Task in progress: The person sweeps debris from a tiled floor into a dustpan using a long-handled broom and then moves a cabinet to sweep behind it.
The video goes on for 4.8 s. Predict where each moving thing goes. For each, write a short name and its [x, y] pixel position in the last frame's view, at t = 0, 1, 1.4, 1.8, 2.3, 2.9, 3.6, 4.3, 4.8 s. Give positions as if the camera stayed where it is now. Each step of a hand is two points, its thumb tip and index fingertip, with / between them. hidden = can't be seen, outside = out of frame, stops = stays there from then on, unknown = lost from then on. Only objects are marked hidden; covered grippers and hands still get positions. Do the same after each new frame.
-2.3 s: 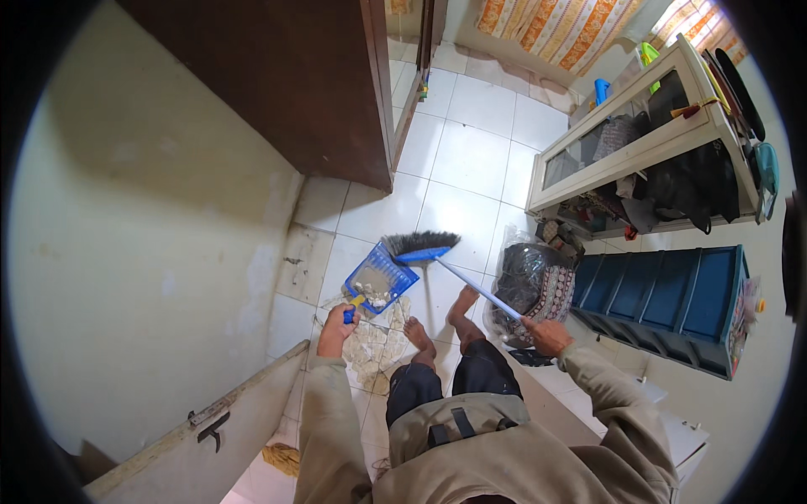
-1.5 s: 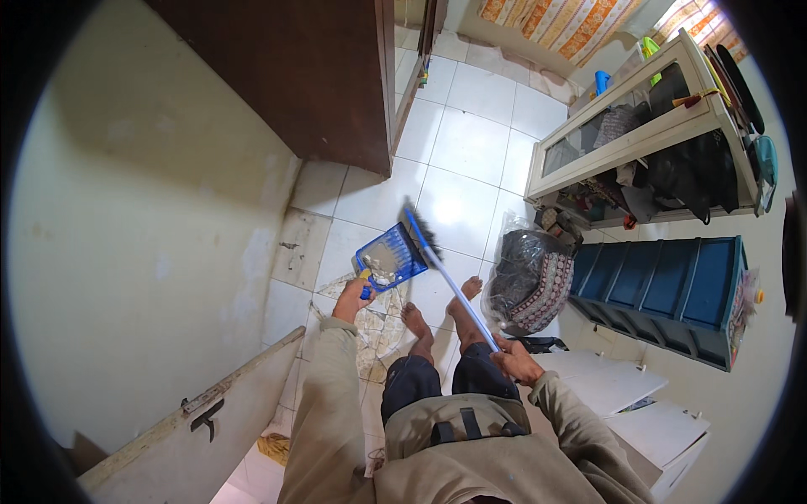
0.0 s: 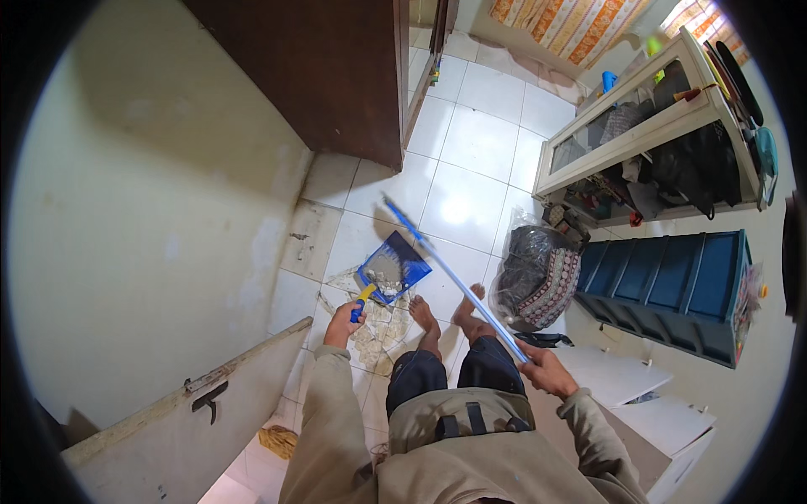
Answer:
blue broom with black bristles: [410, 226] [438, 291] [457, 281] [361, 273] [244, 298] [237, 337] [251, 258] [284, 192] [306, 207]
blue dustpan with yellow handle: [392, 268] [408, 303] [400, 303] [381, 300] [352, 324] [337, 318] [327, 308] [325, 299] [322, 291]
left hand: [357, 304]/[357, 304] [375, 325]/[375, 323] [371, 326]/[371, 326] [355, 342]/[357, 339] [340, 385]/[340, 380] [337, 389]/[339, 383] [326, 385]/[329, 379] [318, 379]/[322, 374] [310, 369]/[312, 365]
right hand: [523, 367]/[517, 346] [480, 419]/[483, 398] [471, 437]/[480, 414] [454, 447]/[460, 423] [374, 347]/[372, 334] [279, 280]/[281, 275] [365, 245]/[378, 241] [365, 215]/[377, 214] [419, 265]/[429, 268]

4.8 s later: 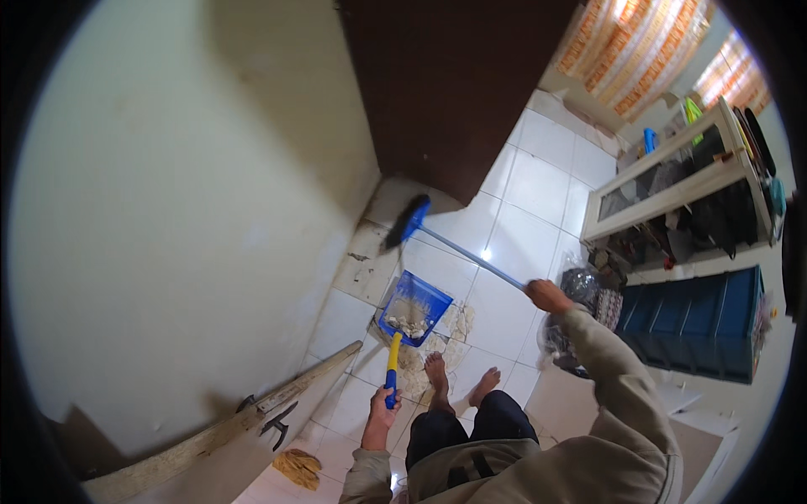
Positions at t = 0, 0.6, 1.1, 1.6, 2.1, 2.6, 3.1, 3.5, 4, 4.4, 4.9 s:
blue broom with black bristles: [415, 220] [506, 281] [528, 303] [521, 369] [527, 380] [510, 426] [509, 435] [488, 440] [427, 428] [503, 469] [498, 469]
blue dustpan with yellow handle: [414, 309] [419, 313] [432, 332] [446, 337] [453, 335] [468, 357] [483, 373] [470, 365] [468, 373] [465, 385] [474, 422]
left hand: [392, 389]/[391, 385] [380, 381]/[379, 379] [376, 390]/[380, 388] [370, 389]/[379, 387] [374, 372]/[380, 372] [390, 365]/[393, 367] [398, 376]/[403, 381] [381, 376]/[390, 377] [384, 385]/[391, 386] [387, 390]/[393, 392] [417, 411]/[416, 412]
right hand: [524, 289]/[530, 293] [571, 379]/[573, 384] [543, 411]/[543, 415] [528, 497]/[529, 496] [501, 502]/[498, 503] outside outside outside outside outside outside

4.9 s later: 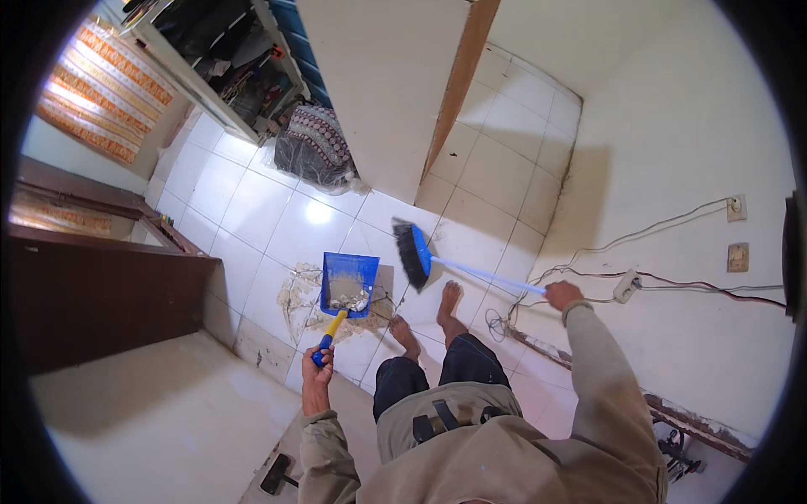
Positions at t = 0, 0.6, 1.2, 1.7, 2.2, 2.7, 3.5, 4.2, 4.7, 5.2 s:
blue broom with black bristles: [421, 253] [502, 157] [499, 167] [459, 272] [510, 213] [515, 162] [480, 326] [541, 172] [564, 112] [568, 126]
blue dustpan with yellow handle: [348, 285] [416, 231] [415, 217] [391, 241] [408, 240] [440, 226] [429, 220] [452, 221] [490, 190] [521, 141]
left hand: [316, 347]/[327, 345] [379, 304]/[388, 305] [377, 287]/[387, 289] [350, 299]/[358, 301] [361, 303]/[369, 305] [388, 287]/[397, 290] [373, 278]/[381, 283] [402, 276]/[408, 279] [459, 239]/[462, 244] [498, 177]/[498, 184]
right hand: [546, 295]/[550, 293] [591, 194]/[596, 194] [592, 282]/[596, 286] [586, 338]/[590, 337] [612, 259]/[617, 259] [594, 281]/[598, 283] [497, 470]/[500, 476] [525, 259]/[522, 267] [557, 181]/[558, 187] [577, 191]/[577, 193]

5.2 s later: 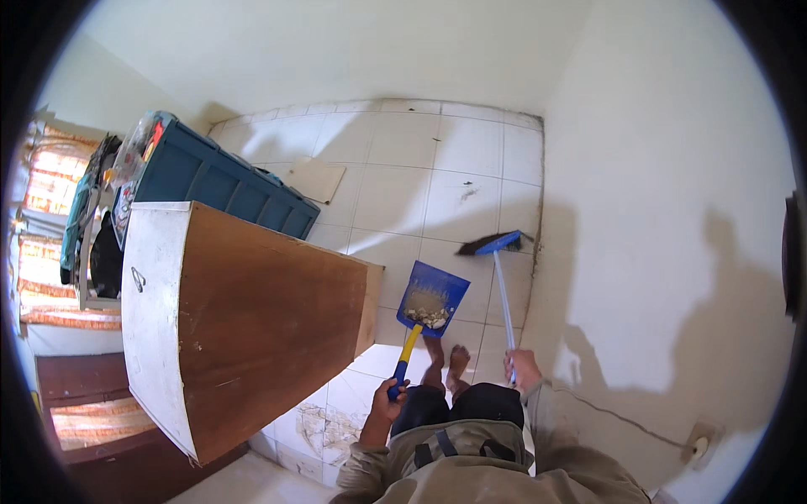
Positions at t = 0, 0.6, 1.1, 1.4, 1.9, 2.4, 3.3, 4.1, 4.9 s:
blue broom with black bristles: [497, 244] [418, 179] [477, 139] [413, 107] [368, 77] [398, 63] [434, 75] [515, 82] [525, 76]
blue dustpan with yellow handle: [431, 299] [418, 252] [419, 224] [412, 196] [393, 145] [386, 132] [407, 125] [432, 120] [443, 116]
left hand: [394, 380]/[401, 379] [393, 325]/[397, 325] [402, 290]/[408, 293] [402, 259]/[411, 261] [384, 203]/[391, 206] [373, 178]/[380, 182] [373, 162]/[382, 168] [389, 150]/[398, 159] [401, 143]/[408, 152]
right hand: [509, 351]/[508, 356] [543, 269]/[548, 275] [584, 163]/[592, 165] [543, 133]/[549, 139] [432, 101]/[432, 105] [487, 93]/[485, 91] [535, 108]/[531, 107] [572, 130]/[572, 134] [572, 143]/[570, 141]

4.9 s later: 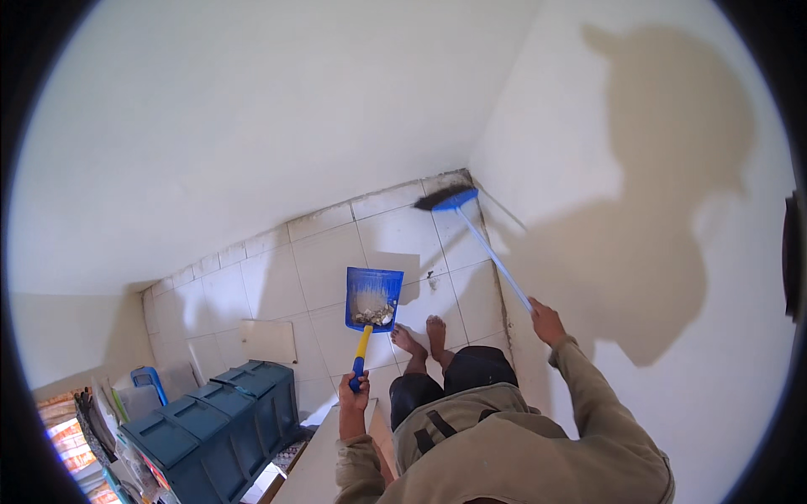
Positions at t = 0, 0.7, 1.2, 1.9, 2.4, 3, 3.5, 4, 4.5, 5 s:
blue broom with black bristles: [454, 200] [459, 231] [443, 247] [453, 272] [390, 302] [372, 305] [354, 321] [384, 311] [423, 295] [402, 277]
blue dustpan with yellow handle: [372, 299] [385, 308] [385, 319] [385, 311] [384, 311] [383, 311] [372, 316] [372, 327] [377, 327] [369, 318]
left hand: [351, 373]/[361, 370] [354, 361]/[360, 360] [361, 347]/[364, 347] [369, 326]/[370, 326] [367, 324]/[367, 324] [356, 339]/[357, 340] [348, 353]/[349, 353] [350, 364]/[350, 363] [353, 371]/[355, 371] [348, 367]/[352, 366]
right hand: [533, 308]/[529, 297] [553, 347]/[554, 331] [520, 332]/[517, 316] [519, 381]/[521, 359] [514, 417]/[512, 395] [504, 424]/[502, 403] [493, 426]/[491, 405] [475, 421]/[475, 403] [490, 428]/[491, 405] [510, 395]/[506, 372]

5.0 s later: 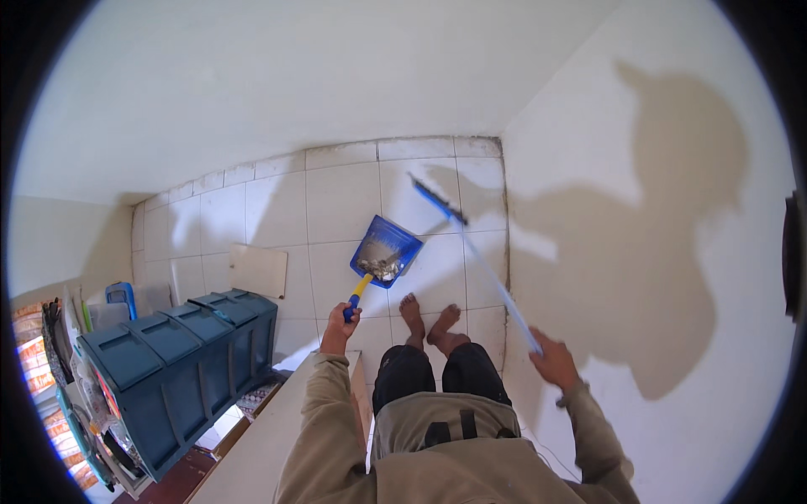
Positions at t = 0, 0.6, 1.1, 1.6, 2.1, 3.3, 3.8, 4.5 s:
blue broom with black bristles: [441, 203] [375, 232] [431, 190] [413, 207] [437, 185] [442, 248] [448, 260] [483, 266]
blue dustpan with yellow handle: [385, 251] [363, 243] [354, 238] [368, 231] [380, 226] stops
left hand: [349, 302]/[352, 303] [351, 287]/[353, 288] [351, 305]/[358, 305] [369, 288]/[372, 289] [364, 276]/[372, 279] [416, 227]/[405, 216] [409, 204]/[409, 204] [373, 223]/[367, 228]
right hand: [533, 352]/[532, 327] [538, 335]/[530, 310] [537, 344]/[530, 335] [515, 343]/[509, 347] [571, 354]/[551, 356] [559, 398]/[555, 409] [572, 411]/[564, 422] [558, 401]/[556, 409]

